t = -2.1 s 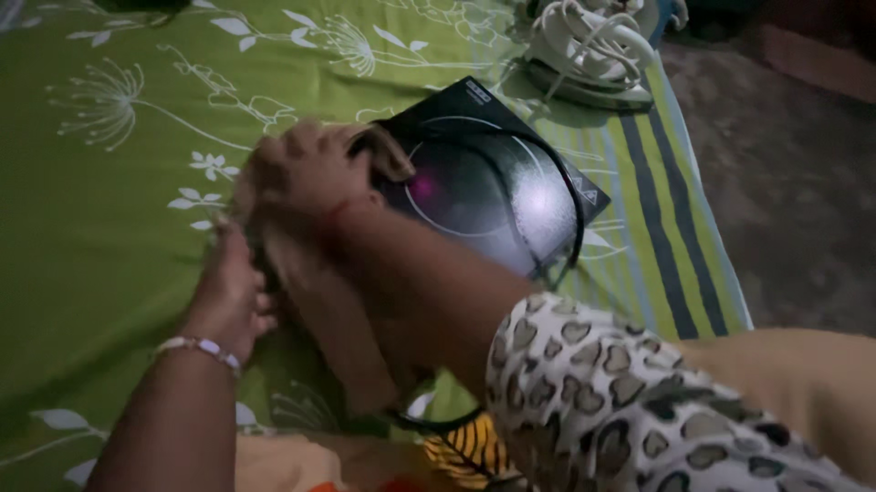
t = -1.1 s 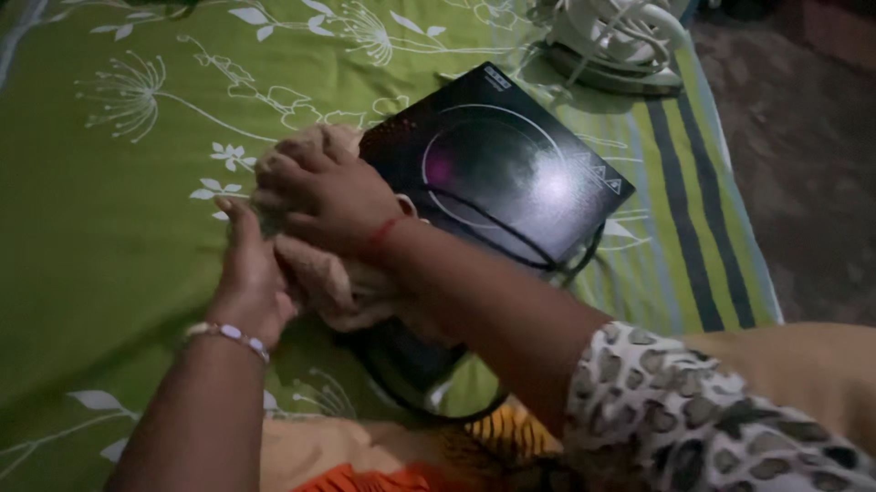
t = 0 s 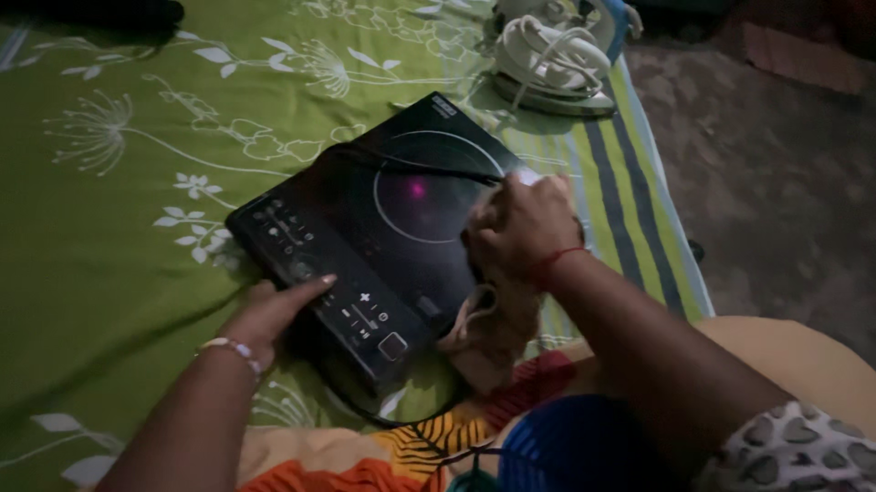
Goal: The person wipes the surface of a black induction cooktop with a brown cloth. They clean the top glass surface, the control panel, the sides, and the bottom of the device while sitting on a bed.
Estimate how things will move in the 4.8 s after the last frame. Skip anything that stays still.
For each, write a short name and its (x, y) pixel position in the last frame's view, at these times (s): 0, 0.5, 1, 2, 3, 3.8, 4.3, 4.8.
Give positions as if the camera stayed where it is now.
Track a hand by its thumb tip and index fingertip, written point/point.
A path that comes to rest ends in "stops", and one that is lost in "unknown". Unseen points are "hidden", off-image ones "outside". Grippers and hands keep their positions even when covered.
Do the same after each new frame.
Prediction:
black induction cooktop: (390, 239) (390, 246) (394, 241) (397, 258) stops
brown cloth: (506, 294) (498, 307) (513, 283) (486, 283) (427, 274) (540, 279) stops
black power cord with plug: (424, 168) (424, 168) (424, 168) (287, 387) outside outside (499, 434) hidden
left hand: (330, 280)/(312, 284) (327, 276)/(312, 286) (338, 273)/(326, 291) (267, 289)/(225, 286) (191, 281)/(95, 273) (437, 403)/(413, 399) (303, 265)/(316, 291) (300, 289)/(321, 303)
right hand: (484, 232)/(515, 195) (487, 246)/(501, 276) (538, 189)/(560, 210) (512, 205)/(519, 219) (388, 378)/(337, 276) (754, 126)/(765, 132) (452, 245)/(438, 230) (319, 400)/(294, 370)

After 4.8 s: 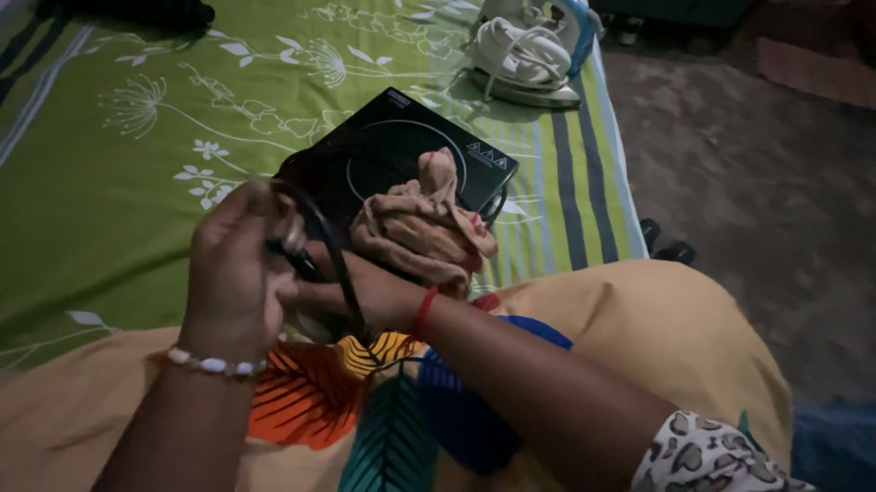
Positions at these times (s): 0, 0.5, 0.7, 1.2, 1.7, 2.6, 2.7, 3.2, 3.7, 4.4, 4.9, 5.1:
black induction cooktop: (376, 184) (352, 209) (354, 218) (358, 193) (352, 184) (370, 179) (363, 179) (363, 179) (367, 183) (365, 189) (361, 185) (340, 160)
black power cord with plug: (326, 239) (506, 173) (510, 169) (465, 174) (420, 276) (243, 294) (244, 296) (270, 343) (253, 297) (237, 320) (232, 327) (236, 336)
left hand: (272, 181)/(289, 199) (314, 227)/(349, 230) (295, 224)/(267, 239) (295, 223)/(276, 237) (285, 211)/(277, 199) (260, 226)/(260, 224) (252, 222)/(255, 222) (244, 213)/(248, 204) (214, 195)/(225, 195) (212, 193)/(221, 193) (216, 188)/(226, 188) (209, 211)/(218, 189)
right hand: (292, 283)/(279, 270) (391, 149)/(355, 181) (392, 153)/(357, 167) (348, 188)/(350, 221) (313, 263)/(323, 283) (329, 315)/(333, 272) (324, 296)/(330, 252) (354, 307)/(306, 264) (393, 336)/(365, 313) (375, 278)/(389, 304) (381, 238)/(372, 240) (386, 202)/(371, 208)

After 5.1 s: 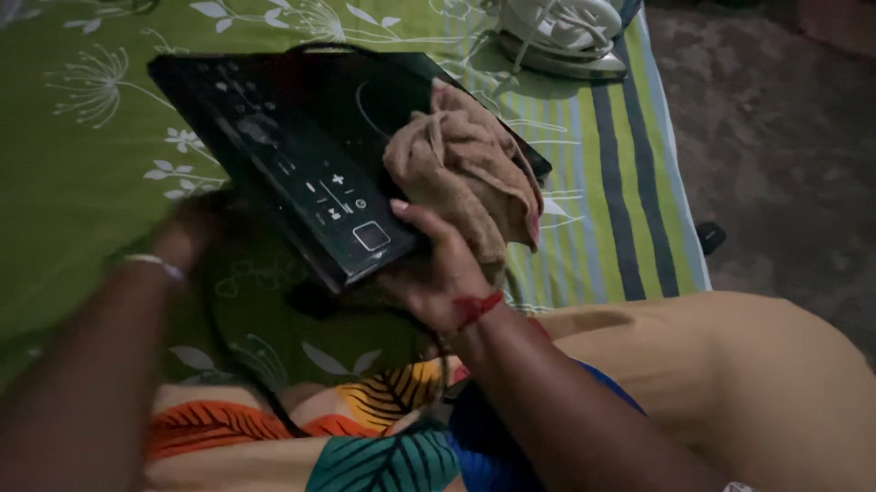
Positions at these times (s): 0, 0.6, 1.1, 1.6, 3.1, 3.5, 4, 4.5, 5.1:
black induction cooktop: (342, 150) (290, 172) (341, 208) (358, 230) stops
black power cord with plug: (226, 348) (113, 53) (86, 231) (154, 196) (335, 214) (505, 28) (409, 165) (231, 83) (338, 195)
left hand: (188, 205)/(199, 177) (152, 165)/(160, 150) (13, 38)/(28, 26) outside (275, 147)/(329, 157) (483, 269)/(496, 237) (394, 207)/(422, 209) (31, 63)/(65, 70) (316, 180)/(326, 162)
right hand: (400, 204)/(381, 209) (420, 199)/(399, 204) (415, 243)/(426, 237) (294, 430)/(280, 406) (349, 264)/(349, 257) (515, 70)/(506, 102) (448, 113)/(429, 89) (357, 212)/(364, 199) (330, 290)/(344, 267)

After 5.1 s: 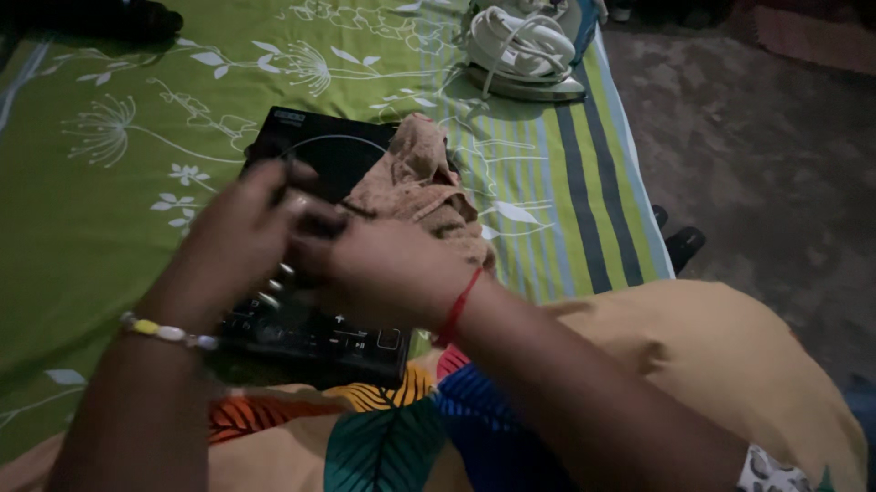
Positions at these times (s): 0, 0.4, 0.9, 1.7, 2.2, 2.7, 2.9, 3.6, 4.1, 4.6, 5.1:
black induction cooktop: (322, 239) (322, 239) (322, 239) (322, 239) (322, 239) (322, 239) (322, 239) (322, 239) (295, 247) (320, 248) (211, 224)
brown cloth: (422, 191) (422, 191) (422, 191) (422, 191) (422, 191) (422, 191) (422, 191) (422, 191) (457, 192) (518, 234) (518, 234)
black power cord with plug: (312, 219) (315, 262) (363, 277) (222, 132) (279, 228) (305, 282) (297, 231) (303, 219) (294, 244) (291, 246) (193, 208)
left hand: (293, 207)/(301, 191) (300, 193)/(394, 302) (441, 389)/(431, 408) (191, 247)/(211, 239) (317, 199)/(322, 246) (377, 337)/(384, 306) (374, 336)/(386, 310) (303, 222)/(297, 206) (293, 232)/(227, 224) (294, 246)/(242, 260) (196, 210)/(137, 226)
right hand: (308, 301)/(320, 281) (340, 250)/(348, 178) (343, 267)/(314, 181) (326, 219)/(342, 226) (329, 254)/(329, 209) (351, 338)/(261, 255) (358, 340)/(283, 271) (367, 252)/(347, 205) (437, 227)/(451, 203) (388, 251)/(435, 230) (340, 232)/(374, 211)

